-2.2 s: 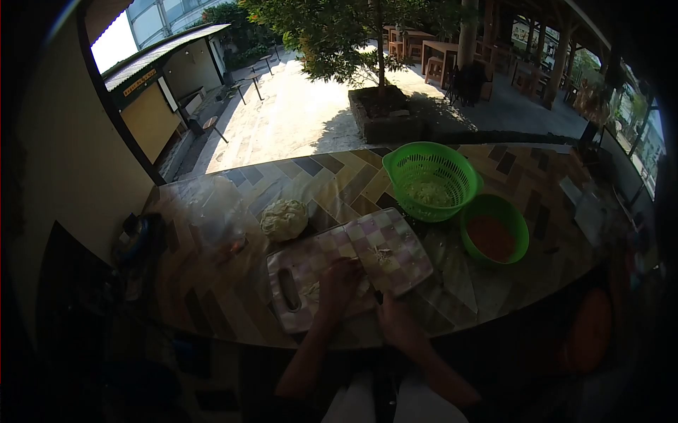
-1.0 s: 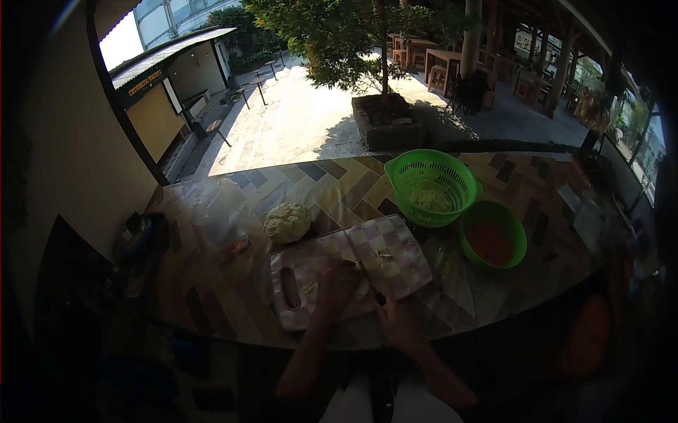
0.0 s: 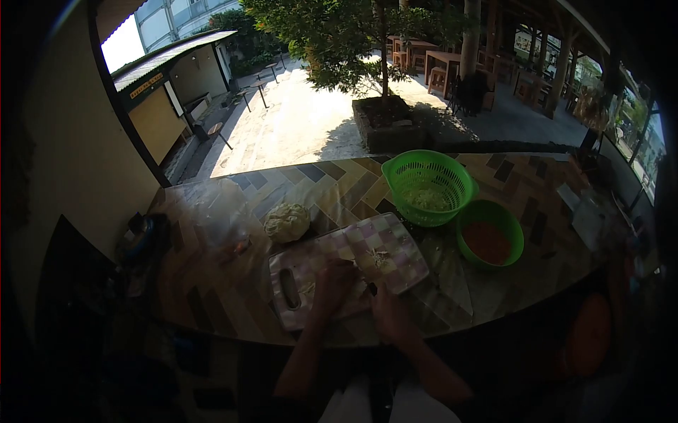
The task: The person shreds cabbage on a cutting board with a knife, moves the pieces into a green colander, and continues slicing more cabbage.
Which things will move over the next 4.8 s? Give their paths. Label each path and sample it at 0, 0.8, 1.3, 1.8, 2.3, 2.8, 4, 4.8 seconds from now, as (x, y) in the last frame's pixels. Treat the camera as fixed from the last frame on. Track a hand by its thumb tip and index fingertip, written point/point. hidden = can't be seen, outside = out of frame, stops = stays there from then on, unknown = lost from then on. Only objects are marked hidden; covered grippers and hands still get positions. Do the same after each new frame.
right hand: (371, 297)/(379, 292) (375, 299)/(378, 293) (379, 295)/(385, 289) (371, 302)/(378, 298) (376, 294)/(383, 288) (369, 309)/(377, 304) (366, 307)/(374, 304) (386, 304)/(392, 286)

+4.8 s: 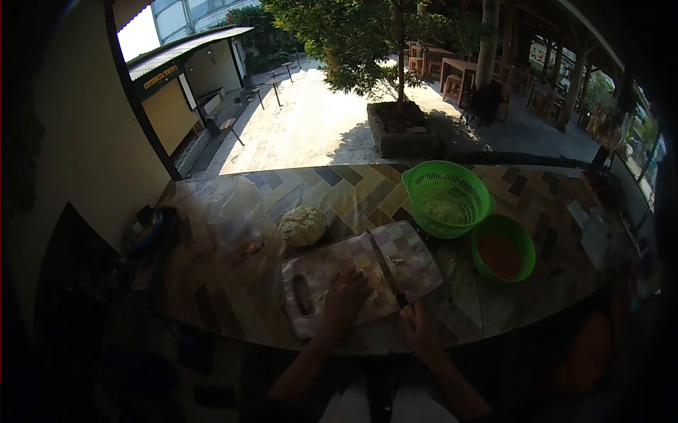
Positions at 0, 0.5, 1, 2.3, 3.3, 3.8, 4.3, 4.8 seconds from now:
kitchen knife with black handle: (387, 272) (381, 289) (382, 293) (377, 286) (374, 283) (370, 273) (371, 278) (369, 279)
right hand: (401, 314)/(408, 297) (402, 332)/(404, 318) (399, 337)/(403, 323) (393, 328)/(396, 316) (390, 324)/(394, 309) (381, 304)/(385, 294) (386, 320)/(391, 308) (385, 320)/(389, 307)

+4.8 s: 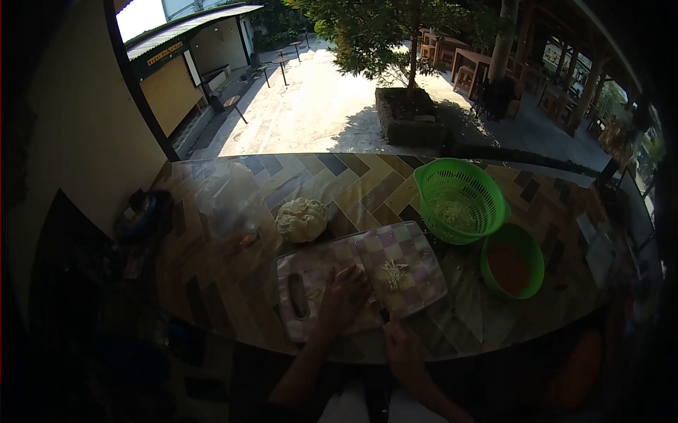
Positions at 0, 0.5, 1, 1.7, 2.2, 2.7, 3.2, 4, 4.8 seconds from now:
right hand: (384, 330)/(390, 316) (390, 322)/(395, 311) (384, 333)/(391, 319) (386, 324)/(392, 313) (381, 331)/(389, 321) (381, 312)/(387, 308) (387, 321)/(393, 317) (382, 316)/(389, 313) (374, 320)/(381, 309)

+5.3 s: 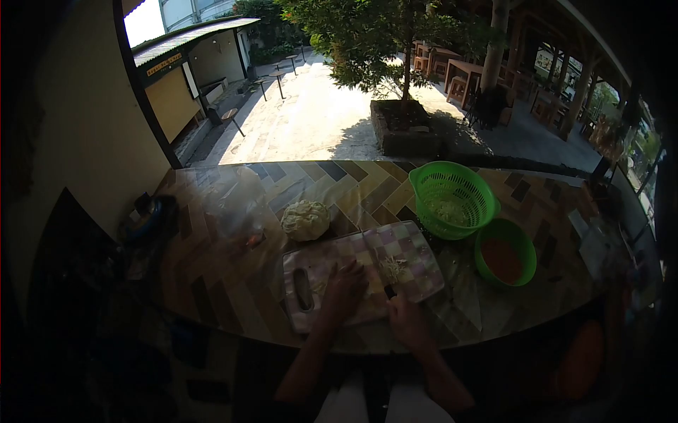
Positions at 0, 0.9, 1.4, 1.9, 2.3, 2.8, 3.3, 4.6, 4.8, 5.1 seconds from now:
kitchen knife with black handle: (379, 268) (365, 275) (374, 279) (367, 279) (374, 270) (368, 281) (375, 272) (376, 270) (366, 280) (366, 283)
right hand: (387, 302)/(394, 300) (381, 308)/(386, 307) (386, 318)/(392, 314) (381, 316)/(386, 309) (386, 306)/(392, 299) (380, 323)/(387, 317) (384, 307)/(389, 302) (386, 303)/(393, 300) (382, 317)/(388, 313) (379, 321)/(383, 313)

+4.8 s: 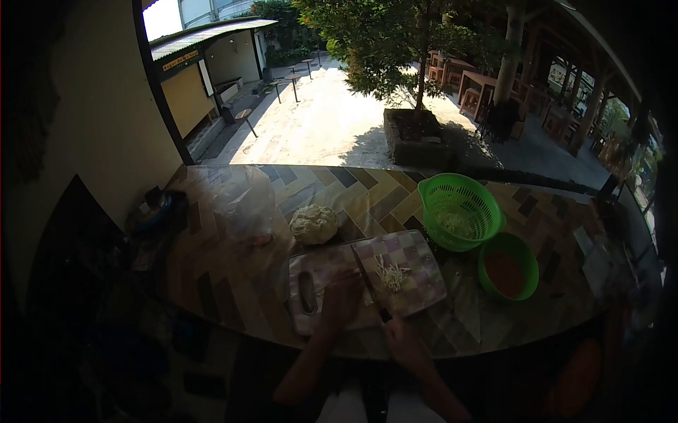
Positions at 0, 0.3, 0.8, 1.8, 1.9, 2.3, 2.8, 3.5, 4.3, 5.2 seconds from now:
kitchen knife with black handle: (370, 287) (370, 290) (381, 277) (370, 291) (376, 284) (372, 290) (363, 284) (370, 291) (383, 280) (382, 290)
left hand: (363, 285)/(361, 277) (362, 286)/(362, 278) (361, 286)/(361, 278) (369, 300)/(362, 278) (369, 300)/(362, 278) (367, 299)/(359, 278) (365, 299)/(360, 280) (363, 293)/(359, 280) (362, 293)/(358, 282) (367, 288)/(364, 279)
right hand: (383, 324)/(389, 320) (380, 327)/(385, 320) (389, 309)/(394, 305) (382, 327)/(390, 317) (386, 317)/(394, 309) (383, 327)/(390, 326) (378, 318)/(384, 308) (381, 330)/(387, 324) (392, 315)/(397, 311) (394, 333)/(400, 313)

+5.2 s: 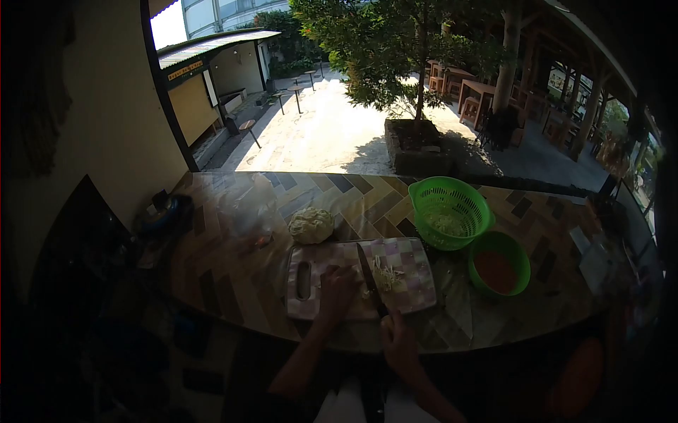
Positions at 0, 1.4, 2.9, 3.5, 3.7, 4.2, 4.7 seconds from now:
kitchen knife with black handle: (372, 283) (375, 291) (375, 287) (369, 295) (368, 293) (367, 283) (362, 294)
small cabbage piece: (345, 278) (345, 276) (348, 274) (357, 279) (350, 279) (338, 236) hidden
left hand: (360, 283)/(356, 275) (363, 291)/(359, 285) (337, 259)/(342, 251) (360, 267)/(366, 251) (349, 260)/(349, 249) (334, 230)/(336, 223) (363, 258)/(359, 244)

